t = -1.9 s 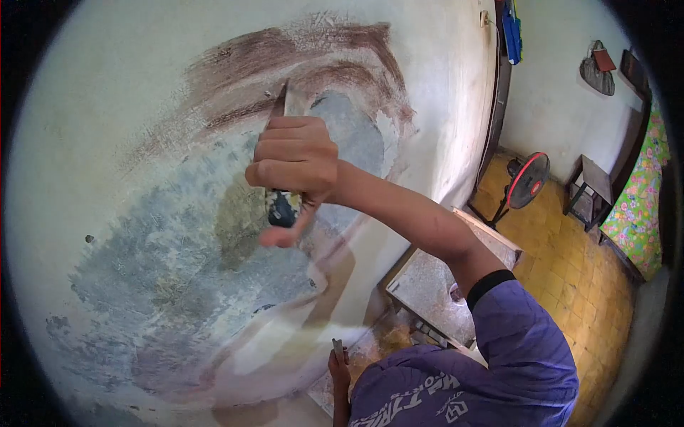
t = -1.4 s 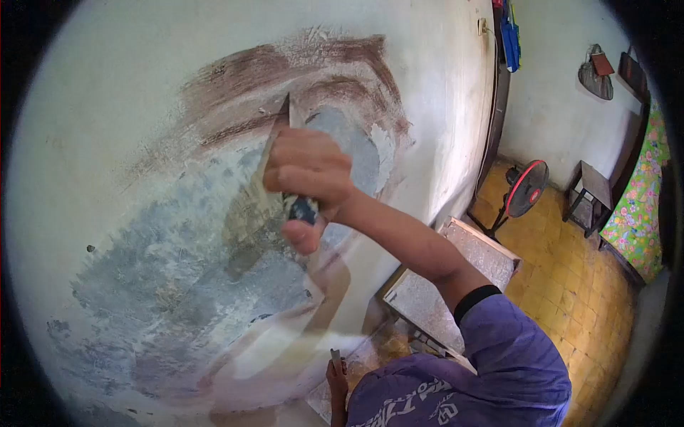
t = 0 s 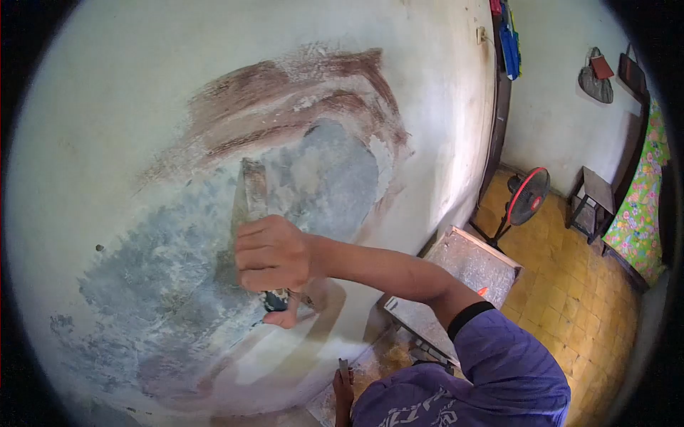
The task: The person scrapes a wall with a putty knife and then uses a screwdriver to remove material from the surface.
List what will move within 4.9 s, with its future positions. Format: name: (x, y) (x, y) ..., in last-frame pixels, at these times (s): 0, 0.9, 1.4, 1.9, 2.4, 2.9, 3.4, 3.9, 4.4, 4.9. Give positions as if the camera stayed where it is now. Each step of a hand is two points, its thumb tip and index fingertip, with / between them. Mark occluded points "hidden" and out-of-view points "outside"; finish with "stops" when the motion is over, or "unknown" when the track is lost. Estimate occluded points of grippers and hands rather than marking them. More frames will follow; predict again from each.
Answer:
narrow putty knife with paint-spattered dark handle: (263, 237) (361, 218) (370, 195) (360, 218) (349, 157) (356, 137) (361, 157) (366, 135) (371, 170) (377, 167)
right hand: (261, 311)/(260, 270) (403, 199)/(395, 198) (423, 216)/(410, 198) (370, 240)/(372, 232) (359, 175)/(363, 150) (364, 148)/(366, 132) (374, 163)/(373, 151) (373, 154)/(375, 134) (376, 179)/(381, 167) (381, 176)/(384, 163)

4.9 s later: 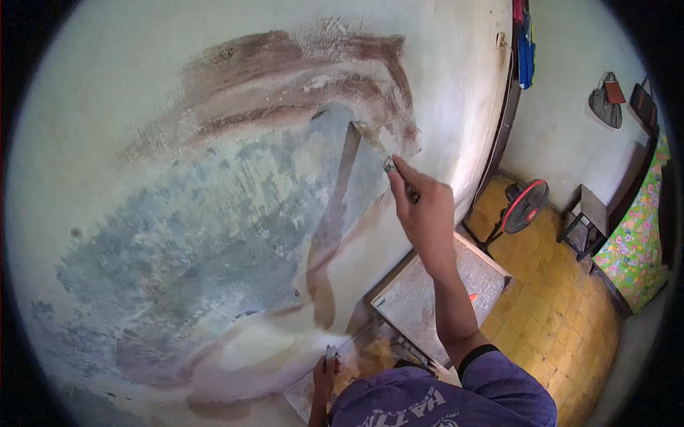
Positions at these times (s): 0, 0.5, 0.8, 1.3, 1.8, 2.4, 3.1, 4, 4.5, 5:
narrow putty knife with paint-spattered dark handle: (389, 163) (387, 176) (377, 174) (347, 177) (340, 144) (306, 141) (296, 162) (283, 172) (325, 190) (365, 179)
wide scraper with pale gray handle: (330, 355) (342, 355) (334, 358) (330, 364) (326, 361) (318, 360) (321, 365) (311, 378) (326, 384) (372, 395)
left hand: (331, 358)/(336, 360) (347, 359)/(342, 356) (341, 360)/(341, 361) (337, 363)/(335, 367) (334, 363)/(329, 369) (326, 363)/(322, 367) (329, 366)/(324, 370) (317, 380)/(314, 383) (334, 383)/(332, 386) (381, 393)/(378, 395)
right hand: (393, 174)/(396, 159) (394, 189)/(400, 173) (387, 190)/(392, 172) (352, 191)/(358, 168) (342, 162)/(351, 139) (312, 173)/(322, 143) (307, 187)/(306, 158) (289, 194)/(300, 175) (332, 208)/(340, 187) (373, 196)/(377, 179)

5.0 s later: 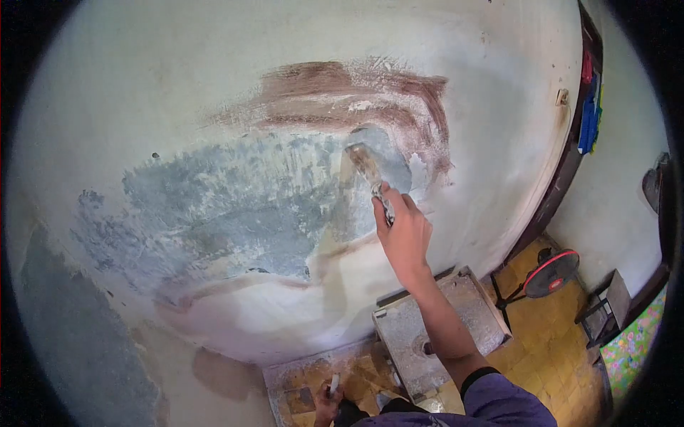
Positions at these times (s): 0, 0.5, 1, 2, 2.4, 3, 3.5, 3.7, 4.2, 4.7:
narrow putty knife with paint-spattered dark handle: (376, 187) (408, 225) (413, 235) (397, 175) (421, 317) (360, 374) (365, 333) (394, 293) (442, 229) (427, 225)
wide scraper with pale gray handle: (332, 386) (338, 395) (326, 386) (347, 425) (338, 423) (294, 405) (321, 379) (313, 369) (302, 348) (278, 354)
left hand: (340, 388)/(337, 389) (342, 397)/(341, 394) (333, 388)/(330, 392) (355, 426)/(341, 417) (343, 420)/(339, 417) (296, 401)/(293, 404) (326, 379)/(322, 382) (318, 365)/(315, 367) (307, 350)/(302, 353) (284, 355)/(281, 358)
right hand: (379, 201)/(386, 190) (413, 240)/(420, 219) (398, 251)/(405, 234) (377, 221)/(390, 195) (410, 326)/(417, 318) (348, 381)/(352, 367) (354, 338)/(365, 327) (385, 292)/(396, 290) (464, 221)/(472, 232) (445, 213)/(456, 218)

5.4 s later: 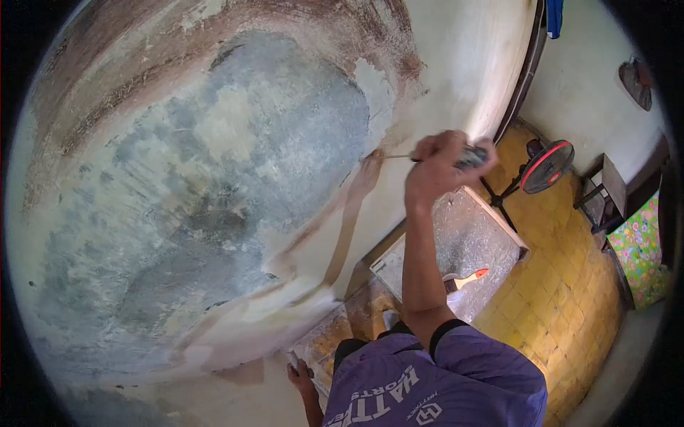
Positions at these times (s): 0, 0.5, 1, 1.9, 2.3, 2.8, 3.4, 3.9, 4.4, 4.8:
narrow putty knife with paint-spattered dark handle: (427, 158) (412, 158) (427, 156) (426, 164) (428, 161) (433, 167) (413, 163) (419, 170) (428, 175) (426, 161)
wide scraper with pale gray handle: (296, 363) (297, 360) (302, 359) (303, 358) (314, 358) stops
left hand: (300, 360)/(299, 365) (300, 358)/(299, 363) (306, 358)/(306, 363) (309, 355)/(307, 360) (321, 359)/(318, 363) (318, 362)/(315, 367) (316, 360)/(314, 366) stops
right hand: (455, 132)/(477, 137) (442, 132)/(464, 140) (460, 134)/(475, 145) (454, 139)/(471, 148) (459, 137)/(474, 149) (472, 149)/(483, 160) (439, 137)/(456, 149) (440, 142)/(462, 154) (453, 151)/(470, 161) (453, 143)/(470, 152)

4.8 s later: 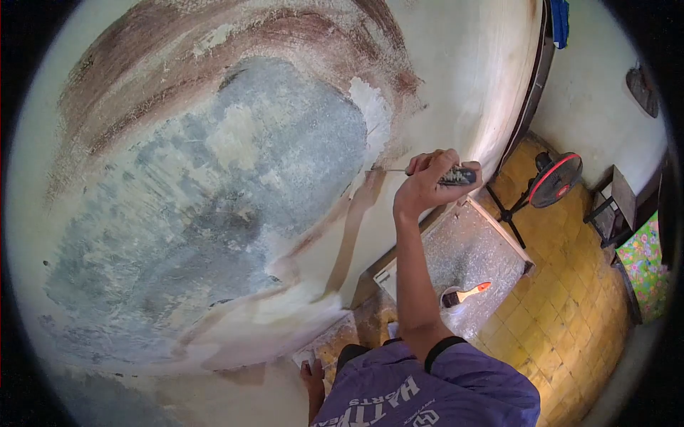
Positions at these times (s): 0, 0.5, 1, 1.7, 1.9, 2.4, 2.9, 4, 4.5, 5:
narrow putty knife with paint-spattered dark handle: (419, 173) (434, 167) (430, 165) (366, 303) (347, 332) (323, 394) (353, 344) (341, 265) (336, 279) (334, 273)
wide scraper with pale gray handle: (311, 362) (309, 362) (312, 361) (310, 367) (311, 384) (312, 402) (324, 394) (332, 375) (329, 380) (322, 382)
left hand: (318, 361)/(313, 368) (317, 361)/(314, 366) (321, 362)/(319, 367) (313, 370)/(318, 368) (326, 386)/(327, 385) (321, 403)/(323, 400) (318, 398)/(313, 392) (314, 379)/(324, 379) (312, 382)/(319, 382) (305, 381)/(314, 381)
right hand: (445, 155)/(462, 164) (460, 147)/(477, 154) (458, 142)/(471, 151) (371, 288)/(370, 277) (340, 335)/(345, 321) (316, 402)/(319, 390) (336, 353)/(352, 344) (340, 317)/(344, 294) (338, 329)/(342, 308) (333, 324)/(337, 301)

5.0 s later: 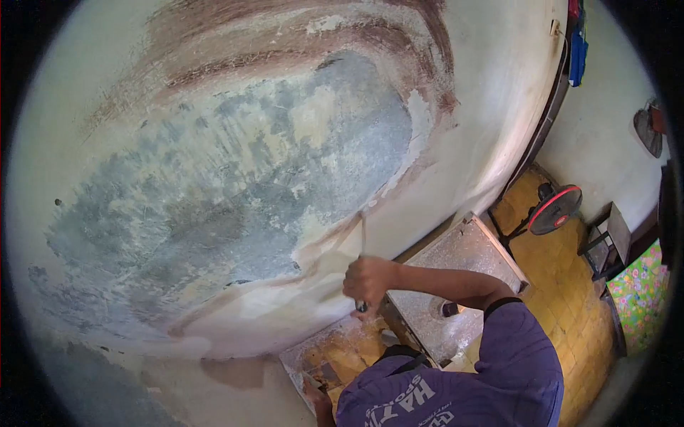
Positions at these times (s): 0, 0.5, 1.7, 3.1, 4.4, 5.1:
narrow putty knife with paint-spattered dark handle: (361, 263) (370, 241) (375, 250) (368, 241) (392, 297) (446, 187)
wide scraper with pale gray handle: (320, 378) (320, 377) (317, 379) (315, 382) (313, 392) (302, 381)
left hand: (303, 376)/(311, 377) (305, 379)/(308, 379) (303, 375)/(311, 376) (322, 377)/(316, 384) (317, 393)/(311, 395) (318, 382)/(312, 387)
right hand: (355, 313)/(361, 290) (352, 281)/(363, 261) (364, 300)/(372, 278) (357, 285)/(364, 266) (391, 290)/(392, 296) (482, 166)/(472, 193)

